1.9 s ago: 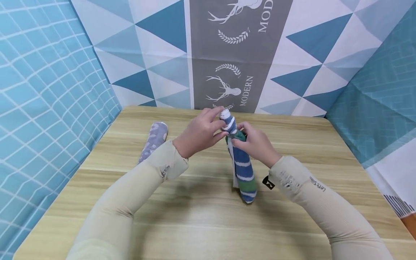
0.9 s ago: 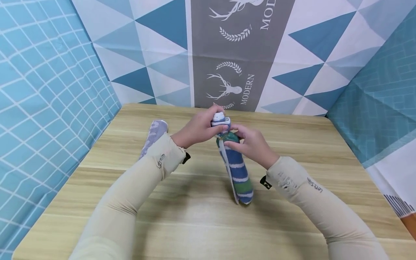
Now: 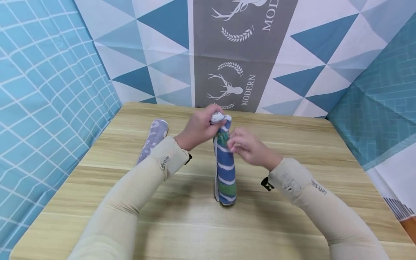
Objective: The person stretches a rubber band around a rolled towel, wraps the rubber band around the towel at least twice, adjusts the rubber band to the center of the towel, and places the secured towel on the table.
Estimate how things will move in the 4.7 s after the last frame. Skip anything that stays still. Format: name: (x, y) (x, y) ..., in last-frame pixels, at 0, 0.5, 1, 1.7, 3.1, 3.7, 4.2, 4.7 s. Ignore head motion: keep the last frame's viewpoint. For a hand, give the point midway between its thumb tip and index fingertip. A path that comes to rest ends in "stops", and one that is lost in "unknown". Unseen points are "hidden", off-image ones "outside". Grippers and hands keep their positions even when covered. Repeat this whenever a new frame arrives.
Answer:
blue and green striped rolled towel: (225, 160) (224, 159) (218, 148) (232, 155) (226, 131) (230, 140) (234, 142) (234, 148)
thin yellow rubber band: (226, 140) (222, 144) (209, 127) (227, 143) (221, 140) (227, 143) (230, 139) (235, 153)
left hand: (221, 118) (211, 109) (198, 106) (214, 133) (218, 119) (203, 112) (211, 121) (216, 124)
right hand: (227, 147) (226, 160) (227, 170) (230, 149) (220, 144) (234, 150) (236, 150) (236, 153)

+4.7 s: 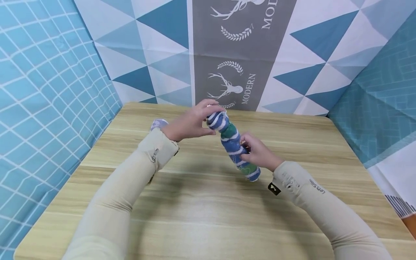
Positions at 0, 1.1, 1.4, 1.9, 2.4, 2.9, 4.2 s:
blue and green striped rolled towel: (234, 147) (236, 156) (235, 157) (239, 159) (238, 161) (236, 164) (233, 173)
thin yellow rubber band: (235, 152) (230, 136) (230, 140) (232, 137) (234, 142) (236, 144) (233, 153)
left hand: (216, 123) (219, 131) (220, 131) (221, 132) (225, 135) (229, 134) (221, 134)
right hand: (237, 152) (230, 133) (228, 137) (233, 134) (236, 138) (236, 142) (236, 152)

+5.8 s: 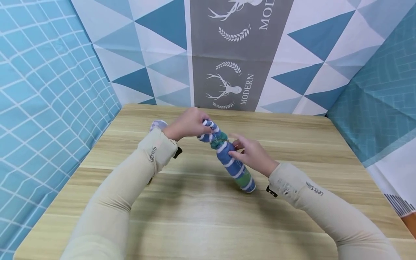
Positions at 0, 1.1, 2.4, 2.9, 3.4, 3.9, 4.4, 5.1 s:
blue and green striped rolled towel: (228, 156) (238, 153) (233, 163) (224, 172) (233, 157) (231, 155) (228, 160) (230, 168)
thin yellow rubber band: (224, 144) (231, 139) (229, 141) (227, 147) (230, 138) (229, 140) (227, 142) (225, 146)
left hand: (207, 131) (215, 127) (218, 128) (217, 129) (217, 124) (217, 125) (215, 125) (213, 123)
right hand: (225, 146) (226, 134) (224, 139) (224, 146) (224, 138) (224, 140) (224, 143) (229, 149)

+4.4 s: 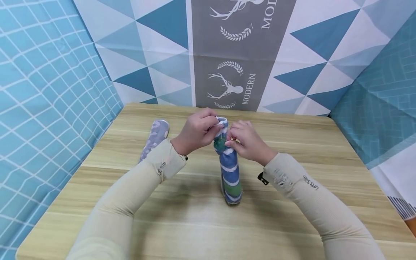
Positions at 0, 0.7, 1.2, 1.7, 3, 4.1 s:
blue and green striped rolled towel: (228, 161) (230, 169) (231, 169) (234, 172) (238, 154) (229, 152)
right hand: (224, 144) (230, 150) (234, 154) (232, 153) (224, 140) (225, 136)

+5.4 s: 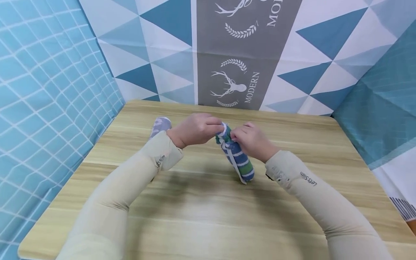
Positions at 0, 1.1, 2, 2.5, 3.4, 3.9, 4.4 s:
blue and green striped rolled towel: (235, 153) (236, 158) (241, 158) (239, 164) (234, 167) (234, 172) (235, 173)
thin yellow rubber band: (228, 142) (229, 146) (231, 150) (228, 152) (225, 156) (223, 160) (223, 160)
left hand: (217, 129) (219, 134) (222, 136) (223, 140) (217, 140) (220, 147) (219, 145)
right hand: (228, 136) (231, 141) (227, 147) (226, 147) (228, 149) (226, 154) (229, 154)

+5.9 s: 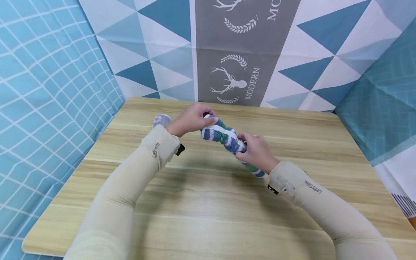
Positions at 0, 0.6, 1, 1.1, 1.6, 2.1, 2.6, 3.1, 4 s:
blue and green striped rolled towel: (234, 145) (234, 151) (237, 166) (235, 165) (237, 170) (238, 172) (235, 165) (239, 169) (233, 161)
thin yellow rubber band: (229, 140) (230, 147) (226, 155) (225, 155) (227, 158) (227, 159) (225, 155) (227, 157) (227, 150)
left hand: (213, 120) (211, 136) (213, 144) (213, 144) (215, 147) (217, 147) (214, 143) (217, 147) (210, 138)
right hand: (234, 146) (231, 145) (223, 145) (224, 144) (229, 145) (229, 154) (225, 153) (223, 153) (228, 163)

